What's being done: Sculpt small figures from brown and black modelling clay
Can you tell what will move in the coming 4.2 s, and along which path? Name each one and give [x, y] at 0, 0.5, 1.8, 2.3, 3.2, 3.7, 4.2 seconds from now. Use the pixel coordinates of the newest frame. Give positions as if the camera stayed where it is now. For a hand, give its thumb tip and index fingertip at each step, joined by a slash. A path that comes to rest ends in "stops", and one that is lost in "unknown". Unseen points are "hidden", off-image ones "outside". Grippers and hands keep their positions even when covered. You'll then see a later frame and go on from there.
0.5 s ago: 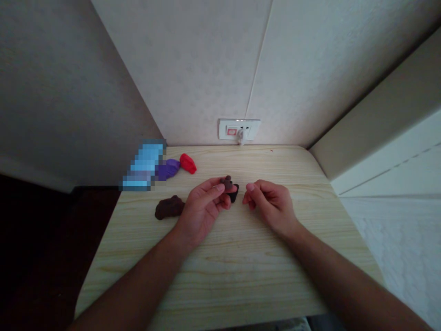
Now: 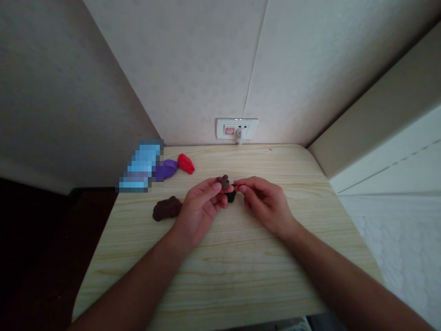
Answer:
right hand: [241, 189]/[233, 185] [239, 191]/[233, 186] [235, 194]/[238, 192] [241, 185]/[237, 185] [236, 192]/[243, 191] [253, 174]/[249, 192] [241, 195]/[244, 193]

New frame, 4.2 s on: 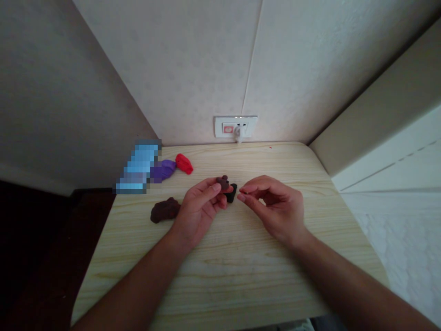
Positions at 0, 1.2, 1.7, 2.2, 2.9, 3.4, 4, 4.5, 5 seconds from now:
small brown clay figure: [223, 183] [224, 184] [235, 190] stops
left hand: [223, 185]/[226, 182] [224, 184]/[226, 181] [237, 198]/[235, 189] [237, 196]/[234, 191] [238, 197]/[234, 192] [238, 198]/[234, 192] [237, 197]/[234, 192] stops
right hand: [241, 196]/[244, 193] [248, 192]/[244, 201] [243, 201]/[242, 197] [242, 200]/[238, 194] [245, 199]/[239, 199] [245, 199]/[239, 199] [253, 198]/[253, 202] [248, 197]/[251, 196] [250, 196]/[252, 197]

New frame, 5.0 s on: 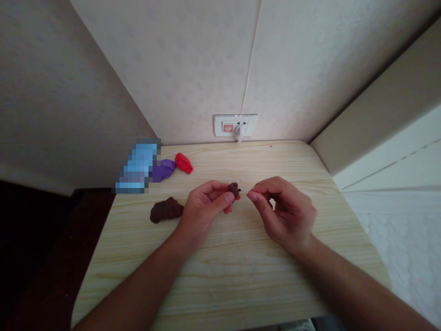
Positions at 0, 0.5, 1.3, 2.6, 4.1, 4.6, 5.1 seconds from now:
right hand: [250, 196]/[252, 197] [260, 188]/[252, 177] [254, 187]/[248, 178] [257, 188]/[247, 196] [242, 198]/[236, 194] [243, 197]/[241, 199] [246, 197]/[244, 193]

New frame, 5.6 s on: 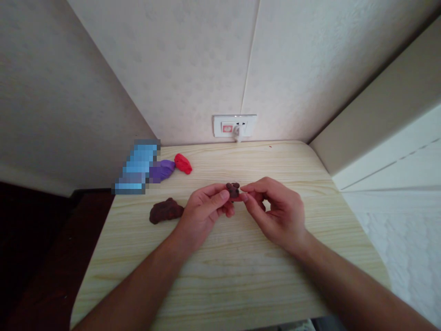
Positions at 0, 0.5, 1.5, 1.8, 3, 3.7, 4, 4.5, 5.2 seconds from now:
right hand: [244, 197]/[240, 192] [243, 198]/[240, 195] [242, 201]/[240, 198] [243, 198]/[243, 198] [242, 201]/[241, 191] [243, 201]/[238, 195] [244, 200]/[237, 195] [244, 200]/[238, 195] [247, 203]/[248, 204]

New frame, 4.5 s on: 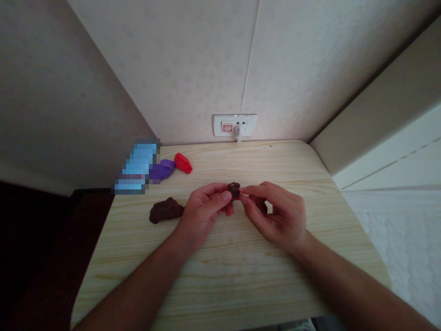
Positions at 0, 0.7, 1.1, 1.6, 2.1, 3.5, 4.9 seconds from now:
left hand: [235, 194]/[237, 189] [235, 193]/[234, 188] [229, 188]/[232, 186] stops
right hand: [245, 200]/[239, 195] [247, 203]/[248, 204] [253, 197]/[256, 209] [248, 196]/[246, 192] [246, 200]/[251, 203] [253, 188]/[246, 184] [250, 189]/[248, 180]

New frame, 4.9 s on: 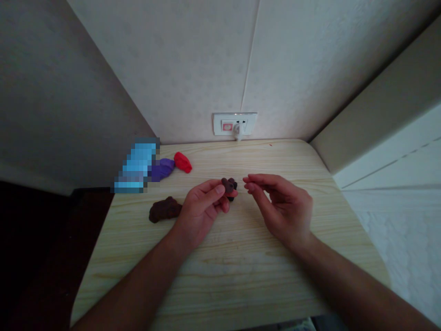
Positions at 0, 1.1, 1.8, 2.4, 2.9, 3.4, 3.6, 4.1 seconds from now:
left hand: [227, 186]/[230, 186] [227, 187]/[231, 186] [228, 187]/[231, 186] [227, 186]/[231, 186] [228, 186]/[231, 185] [235, 193]/[234, 186] stops
right hand: [250, 188]/[248, 179] [252, 186]/[255, 195] [253, 188]/[243, 179] [250, 189]/[247, 198] [253, 187]/[247, 181] [243, 197]/[243, 193] [243, 198]/[239, 194] [242, 199]/[237, 194]

